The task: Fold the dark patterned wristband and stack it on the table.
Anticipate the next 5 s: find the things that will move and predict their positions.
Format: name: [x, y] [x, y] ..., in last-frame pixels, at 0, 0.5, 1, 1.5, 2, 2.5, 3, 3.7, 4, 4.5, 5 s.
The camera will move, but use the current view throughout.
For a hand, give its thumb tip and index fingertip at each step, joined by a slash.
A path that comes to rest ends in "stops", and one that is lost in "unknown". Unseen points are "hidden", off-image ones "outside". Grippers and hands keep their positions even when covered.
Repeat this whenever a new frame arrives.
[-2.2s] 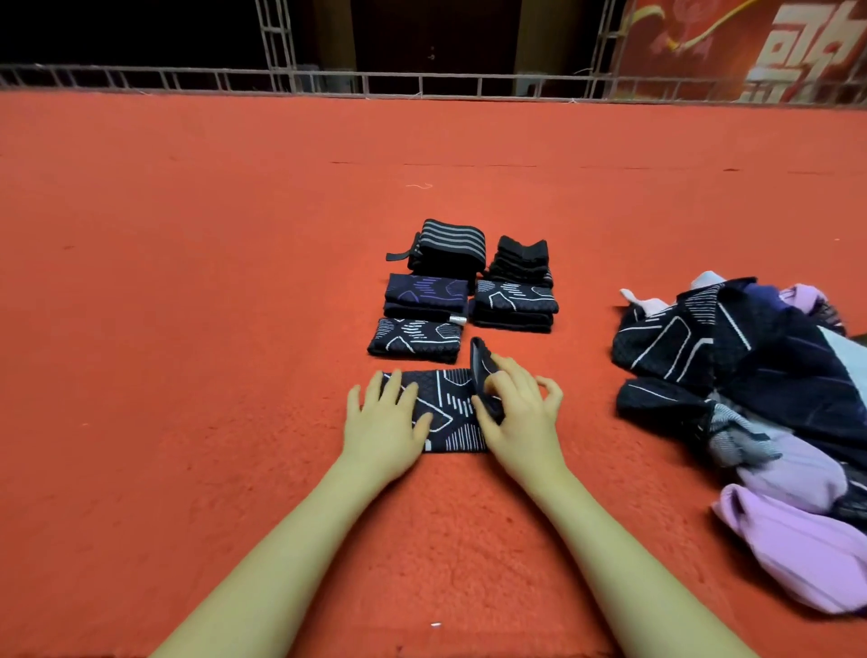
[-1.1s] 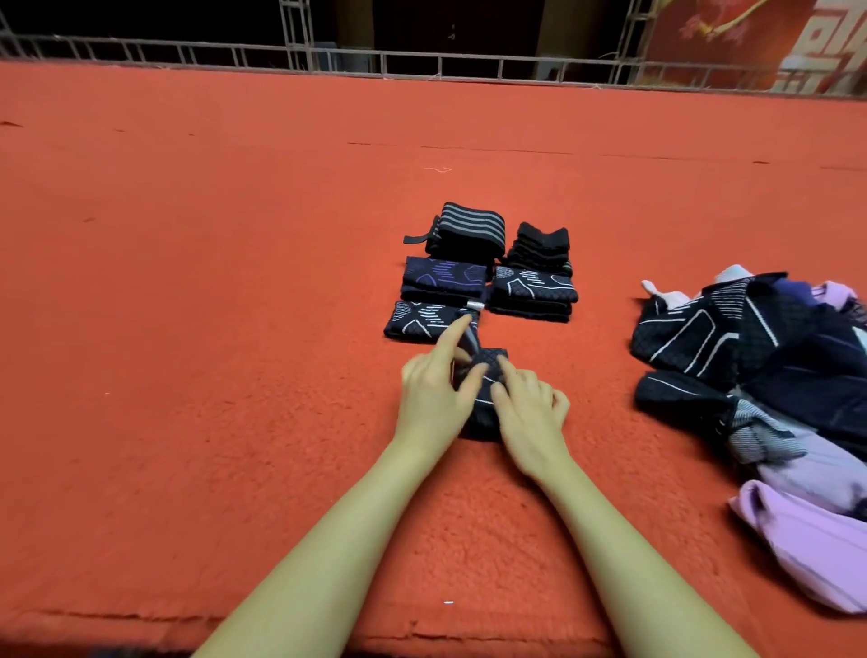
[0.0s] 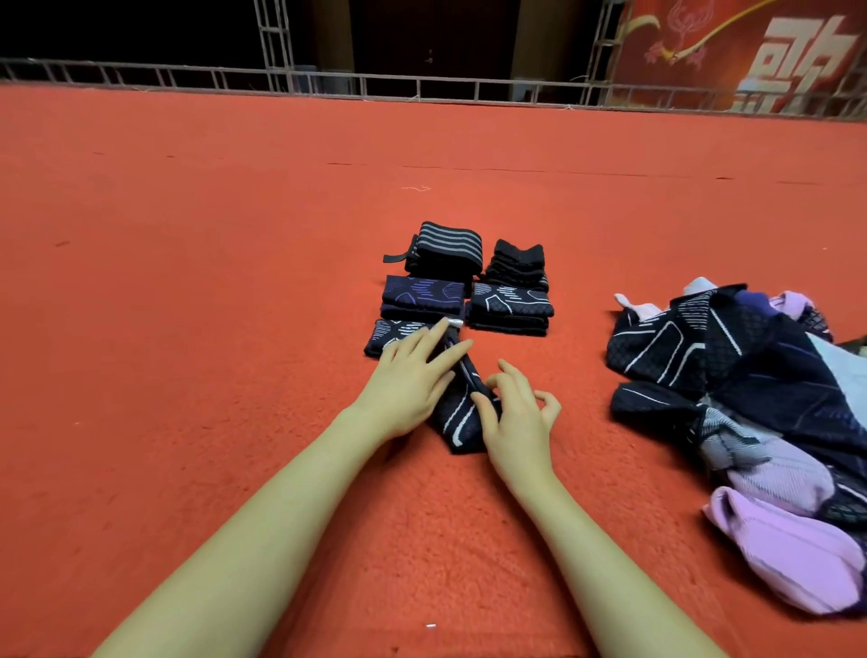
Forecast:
black wristband with white line pattern: [461, 397] [421, 317] [414, 330] stops
black wristband with white line pattern: [687, 422] [687, 422] [687, 422] [687, 422] [687, 422] [689, 420] [683, 419] [519, 402] [453, 397] stops
left hand: [451, 368]/[464, 339] [399, 320]/[402, 314] [396, 356]/[395, 353] [413, 346]/[407, 322] [547, 386]/[556, 358] [608, 404]/[622, 375] [628, 419]/[633, 400] [498, 371]/[501, 370] [416, 351]/[414, 358] [449, 408]/[449, 378] [442, 409]/[443, 406]
right hand: [478, 393]/[482, 390] [440, 316]/[437, 312] [431, 351]/[424, 342] [448, 349]/[438, 323] [592, 396]/[588, 383] [641, 424]/[650, 404] [660, 439]/[668, 421] [551, 395]/[548, 391] [482, 373]/[485, 380] [485, 399]/[506, 400] [481, 403]/[495, 396]

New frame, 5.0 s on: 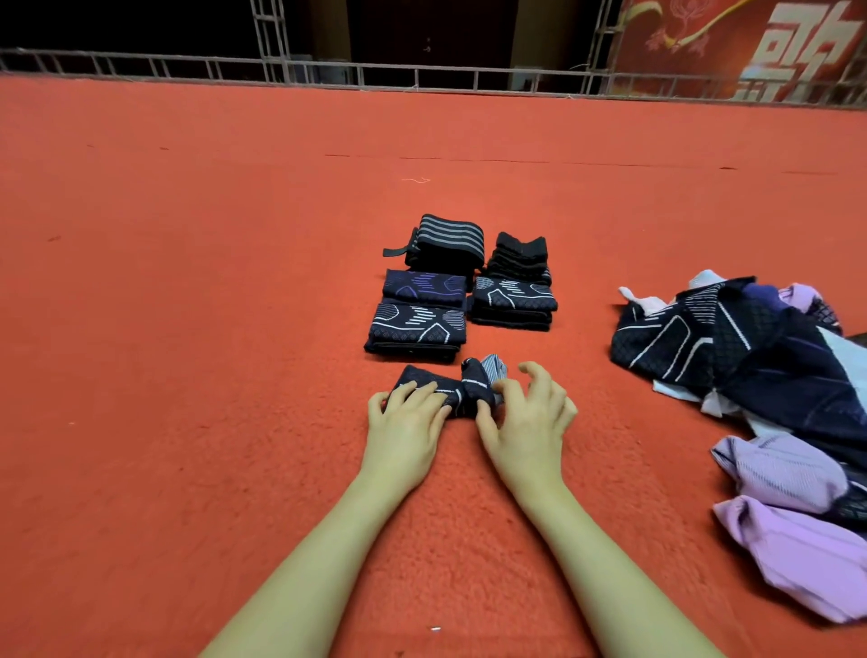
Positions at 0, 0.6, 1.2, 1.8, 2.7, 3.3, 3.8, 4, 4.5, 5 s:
black wristband with white line pattern: [454, 389] [469, 397] [474, 404] [478, 420] [463, 396] [452, 391] [455, 388] [450, 371] [438, 384] [443, 391]
left hand: [445, 408]/[445, 405] [439, 412]/[437, 420] [450, 394]/[433, 423] [479, 389]/[482, 384] [441, 390]/[431, 378] [426, 391]/[426, 392] [416, 384]/[416, 383] [423, 361]/[416, 362] [462, 411]/[453, 388] [437, 402]/[436, 400]
right hand: [485, 402]/[499, 395] [530, 382]/[529, 389] [497, 373]/[489, 357] [502, 400]/[497, 400] [531, 383]/[524, 377] [494, 397]/[490, 392] [515, 384]/[521, 376] [528, 375]/[528, 358] [505, 401]/[517, 379] [519, 378]/[517, 383]

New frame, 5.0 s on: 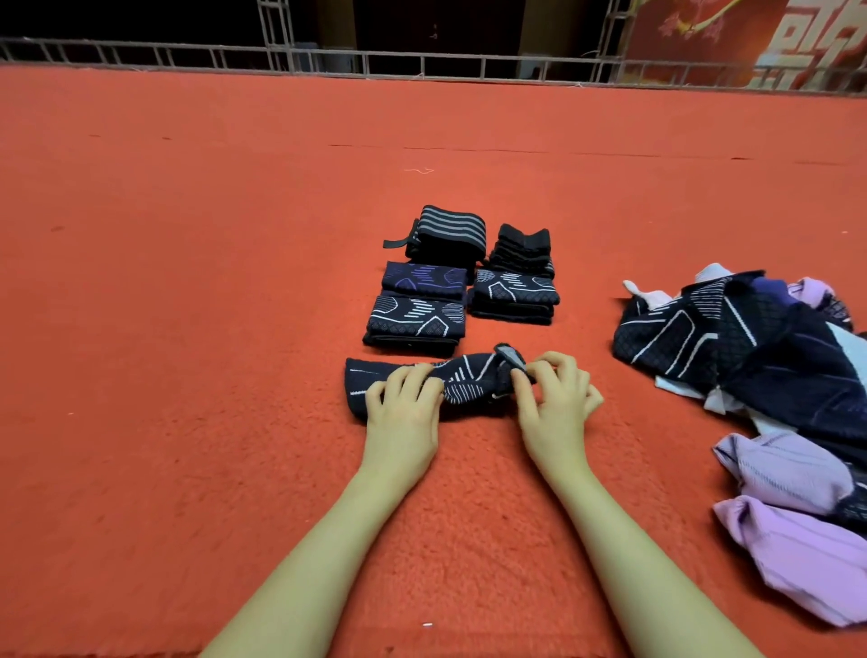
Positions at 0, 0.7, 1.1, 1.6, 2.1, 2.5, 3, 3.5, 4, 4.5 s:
black wristband with white line pattern: [442, 384] [448, 408] [450, 409] [499, 402] [493, 407] [492, 407] [471, 408] [470, 407] [515, 401] [514, 405]
left hand: [434, 396]/[433, 394] [457, 416]/[439, 379] [455, 417]/[436, 380] [465, 406]/[444, 364] [529, 420]/[532, 381] [525, 397]/[525, 368] [435, 415]/[404, 415] [436, 399]/[439, 353] [499, 388]/[514, 370] [506, 402]/[527, 370]
right hand: [518, 372]/[516, 378] [537, 399]/[554, 400] [523, 404]/[554, 407] [591, 396]/[598, 396] [551, 396]/[557, 397] [540, 395]/[543, 386] [479, 412]/[484, 406] [488, 414]/[487, 392] [552, 383]/[548, 372] [540, 405]/[546, 411]

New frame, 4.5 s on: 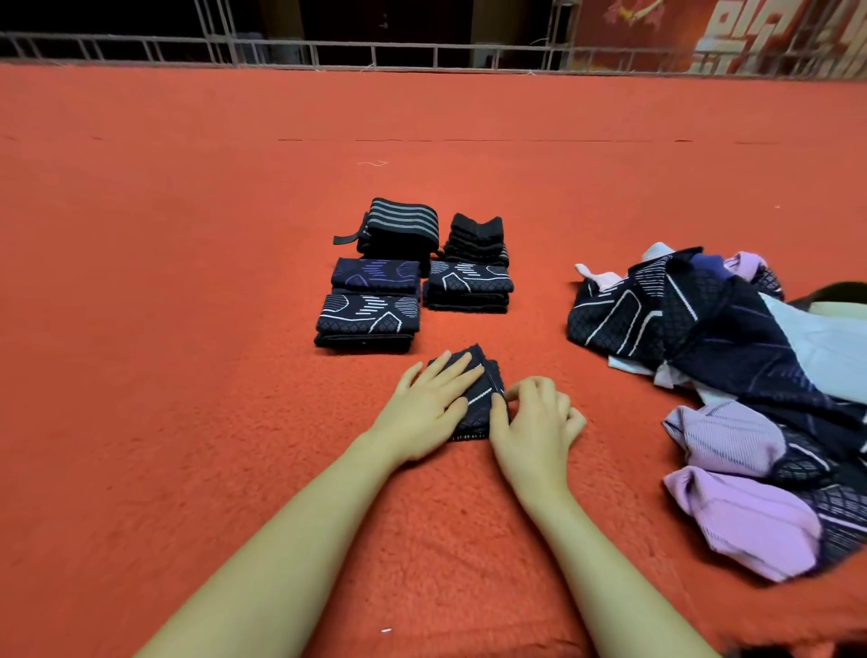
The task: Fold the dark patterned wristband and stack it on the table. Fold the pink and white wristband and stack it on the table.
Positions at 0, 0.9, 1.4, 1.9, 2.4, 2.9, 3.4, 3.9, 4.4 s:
black wristband with white line pattern: [474, 396] [480, 367] [477, 299] [469, 330] stops
pink-lined dark patterned wristband: [769, 524] [769, 524] [769, 524] [769, 524] [769, 524] [769, 524] [727, 503] [539, 433] [509, 431]
lavender-lined dark patterned wristband: [748, 442] [748, 442] [748, 442] [748, 442] [748, 442] [748, 442] [741, 437] [663, 422] [651, 419]
left hand: [463, 394]/[483, 360] [469, 333]/[481, 308] [451, 307]/[450, 304] [450, 358]/[445, 346] [474, 368]/[469, 344] [601, 424]/[600, 399] [665, 470]/[667, 464] [500, 390]/[497, 390] [507, 445]/[496, 415]
right hand: [497, 394]/[503, 400] [492, 362]/[498, 353] [493, 304]/[491, 294] [489, 333]/[483, 318] [513, 357]/[509, 328] [645, 408]/[641, 401] [686, 466]/[689, 473] [520, 384]/[527, 391] [528, 417]/[530, 401]

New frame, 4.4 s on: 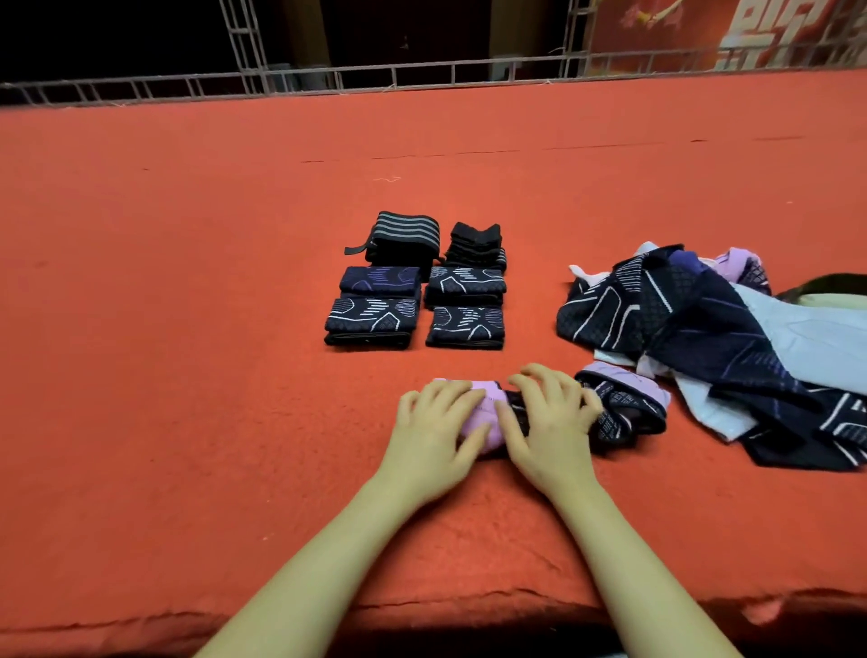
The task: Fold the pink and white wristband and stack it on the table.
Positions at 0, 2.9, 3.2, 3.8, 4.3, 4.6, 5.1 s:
pink-lined dark patterned wristband: [496, 418] hidden [456, 400] [463, 391] [446, 388] stops

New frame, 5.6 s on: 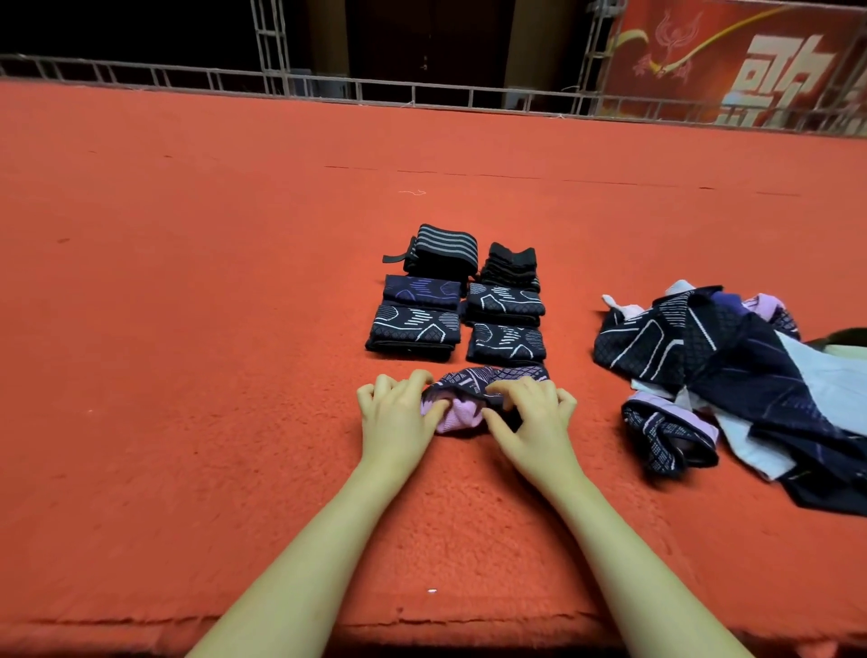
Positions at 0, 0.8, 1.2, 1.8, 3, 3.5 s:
pink-lined dark patterned wristband: [481, 397] [495, 403] [486, 413] [496, 416] [490, 442] [497, 441]
right hand: [487, 409]/[486, 394] [523, 401]/[517, 404] [550, 409]/[543, 396] [498, 424]/[494, 426] [463, 392]/[457, 377] [471, 415]/[468, 413]

